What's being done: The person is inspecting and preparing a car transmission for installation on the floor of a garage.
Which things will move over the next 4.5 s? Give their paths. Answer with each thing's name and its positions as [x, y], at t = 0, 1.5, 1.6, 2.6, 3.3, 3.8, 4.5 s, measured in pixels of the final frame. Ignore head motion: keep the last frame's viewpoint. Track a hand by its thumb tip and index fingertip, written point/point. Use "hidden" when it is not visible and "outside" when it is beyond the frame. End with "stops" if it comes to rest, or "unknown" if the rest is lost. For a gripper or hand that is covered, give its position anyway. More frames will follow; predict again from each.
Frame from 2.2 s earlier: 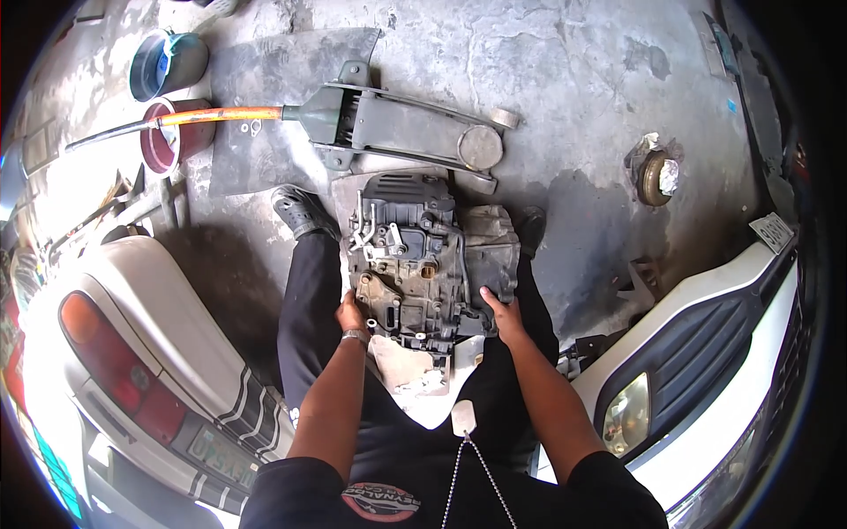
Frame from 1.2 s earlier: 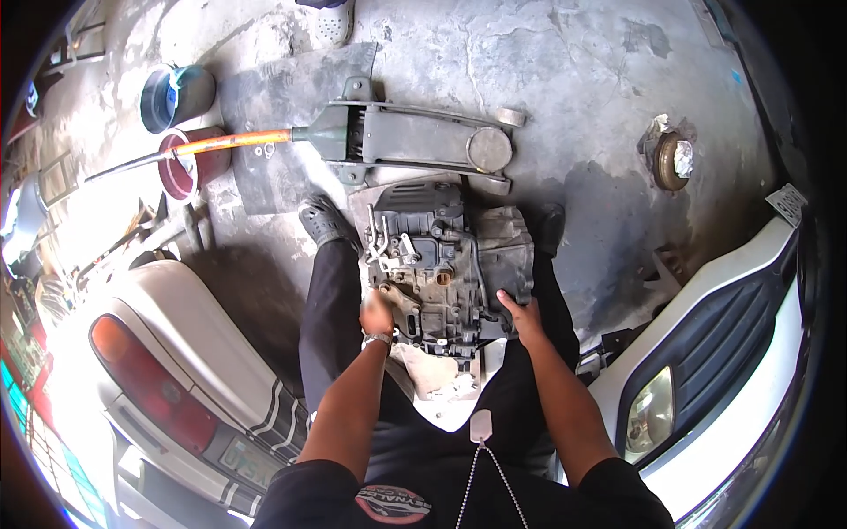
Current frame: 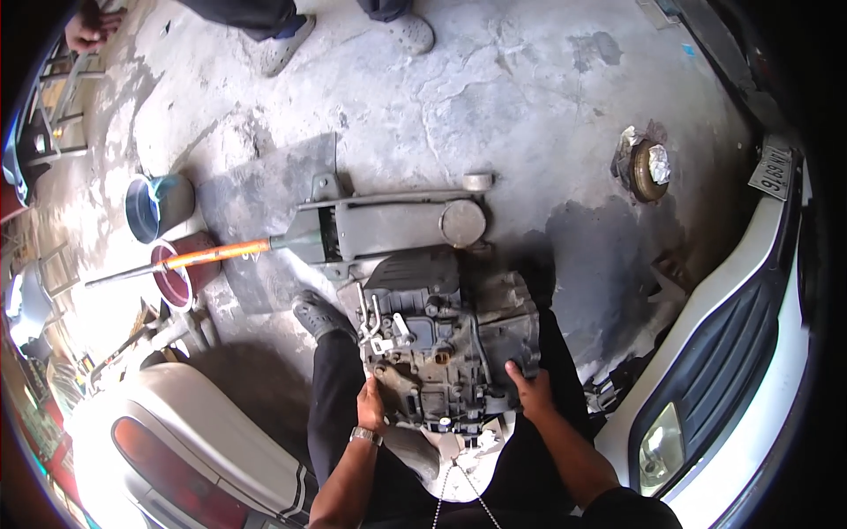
gray metal car transmission: [442, 344] [454, 293] [455, 291] [435, 289] [456, 291] [461, 286] [477, 336]
left hand: [368, 375]/[383, 377] [355, 326]/[380, 336] [356, 327]/[380, 337] [355, 318]/[366, 321] [384, 317]/[393, 326] [401, 352]/[414, 361] [369, 320]/[380, 324]
right hand: [509, 367]/[512, 366] [524, 331]/[525, 337] [524, 332]/[524, 338] [499, 318]/[511, 314] [523, 311]/[533, 305] [525, 305]/[531, 303] [518, 321]/[521, 324]

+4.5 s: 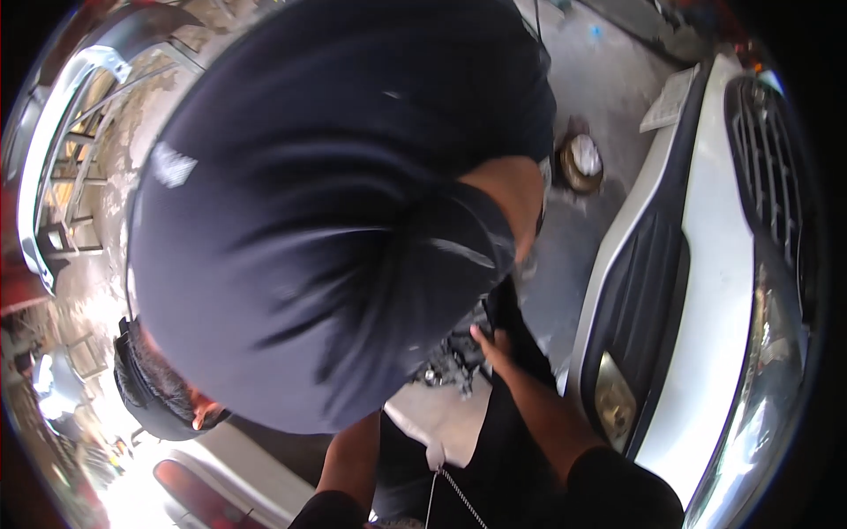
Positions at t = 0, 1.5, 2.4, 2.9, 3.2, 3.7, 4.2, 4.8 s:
gray metal car transmission: [453, 354] [435, 334] [433, 325] [461, 322] [444, 315] [429, 294] [418, 286] [432, 295]
left hand: [368, 360]/[380, 365] [341, 348]/[360, 355] [341, 341]/[355, 346] [482, 301]/[479, 296] [476, 296]/[494, 287] [343, 322]/[324, 315] [341, 324]/[323, 318] [356, 320]/[339, 323]
right hand: [471, 329]/[484, 335] [466, 320]/[474, 335] [477, 318]/[479, 327] [487, 323]/[489, 336] [473, 320]/[476, 327] [484, 324]/[488, 321] [479, 311]/[488, 296] [495, 303]/[496, 303]

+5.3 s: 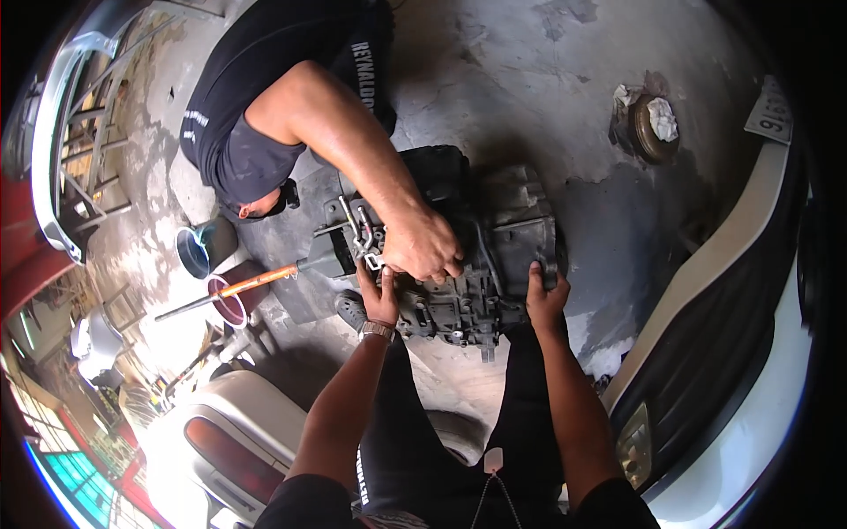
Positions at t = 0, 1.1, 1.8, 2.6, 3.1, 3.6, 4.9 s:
gray metal car transmission: [463, 249] [487, 226] [460, 259] [459, 297] [459, 296] [464, 277] [459, 256]
right hand: [533, 266]/[535, 262] [554, 229]/[584, 228] [543, 228]/[577, 227] [546, 218]/[582, 226] [543, 211]/[568, 213] [548, 188]/[587, 192] [555, 259]/[554, 266]

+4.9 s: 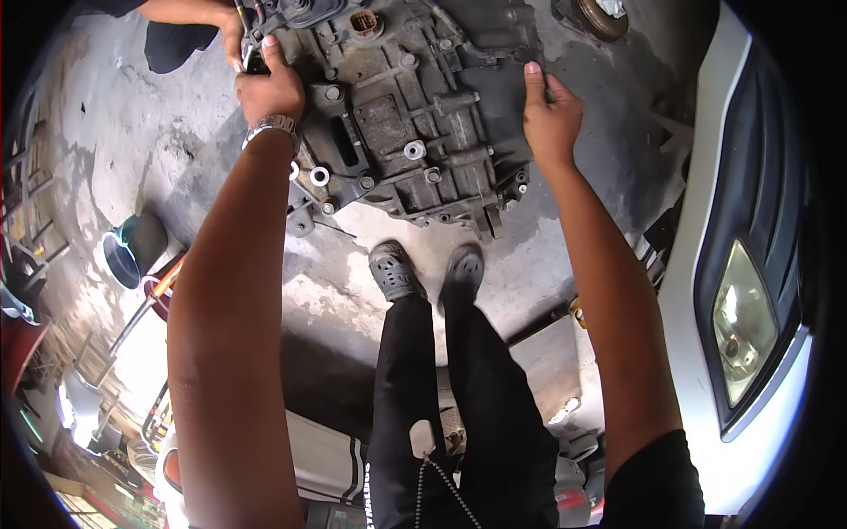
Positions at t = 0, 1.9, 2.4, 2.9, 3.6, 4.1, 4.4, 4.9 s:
gray metal car transmission: [397, 99] hidden hidden [424, 168] [419, 127] [412, 113] [408, 108] [402, 89]

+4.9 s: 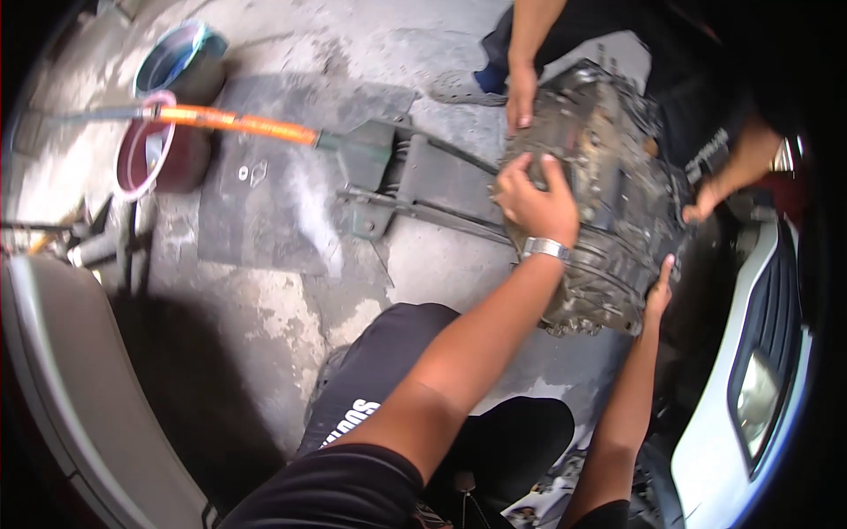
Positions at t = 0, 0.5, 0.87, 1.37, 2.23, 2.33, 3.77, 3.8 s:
gray metal car transmission: [596, 198] [577, 189] [558, 195] [540, 198] [525, 205] [538, 198] [596, 189] [595, 191]
left hand: [546, 161]/[527, 160] [559, 176]/[542, 162] [568, 173]/[550, 155] [578, 173]/[562, 153] [573, 181]/[540, 160] [575, 182]/[539, 160] [528, 176]/[505, 183] [529, 176]/[505, 183]
right hand: [667, 257]/[653, 272] [658, 215]/[657, 227] [614, 186]/[623, 186] [550, 155]/[554, 146] [512, 167]/[512, 163] [515, 165]/[514, 162] [669, 242]/[651, 252] [669, 242]/[652, 252]

